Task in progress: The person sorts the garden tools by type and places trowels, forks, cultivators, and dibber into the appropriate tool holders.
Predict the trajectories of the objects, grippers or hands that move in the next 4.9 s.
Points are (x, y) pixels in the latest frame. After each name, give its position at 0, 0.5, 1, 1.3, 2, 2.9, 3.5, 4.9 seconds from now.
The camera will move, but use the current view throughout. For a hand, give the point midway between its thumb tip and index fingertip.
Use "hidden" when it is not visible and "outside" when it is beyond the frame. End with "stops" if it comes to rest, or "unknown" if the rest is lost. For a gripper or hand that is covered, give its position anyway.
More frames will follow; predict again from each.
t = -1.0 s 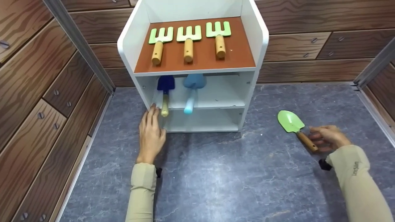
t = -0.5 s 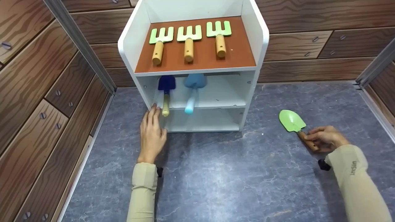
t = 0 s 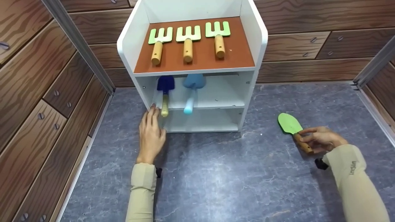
green trowel with wooden handle: (294, 130) (288, 129) (286, 121) (284, 120) (280, 119) (273, 123) (267, 125) (248, 125)
right hand: (301, 139) (297, 138) (293, 133) (292, 131) (288, 131) (282, 134) (279, 137) (262, 136)

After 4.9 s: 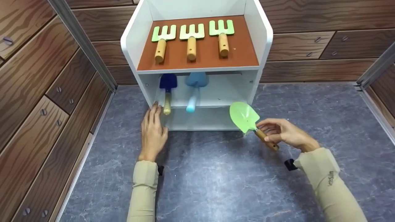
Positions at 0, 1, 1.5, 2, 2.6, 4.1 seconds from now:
green trowel with wooden handle: (251, 124) (238, 112) (232, 103) (226, 95) (223, 91) (220, 88)
right hand: (264, 135) (249, 125) (243, 115) (236, 108) (229, 100) (241, 108)

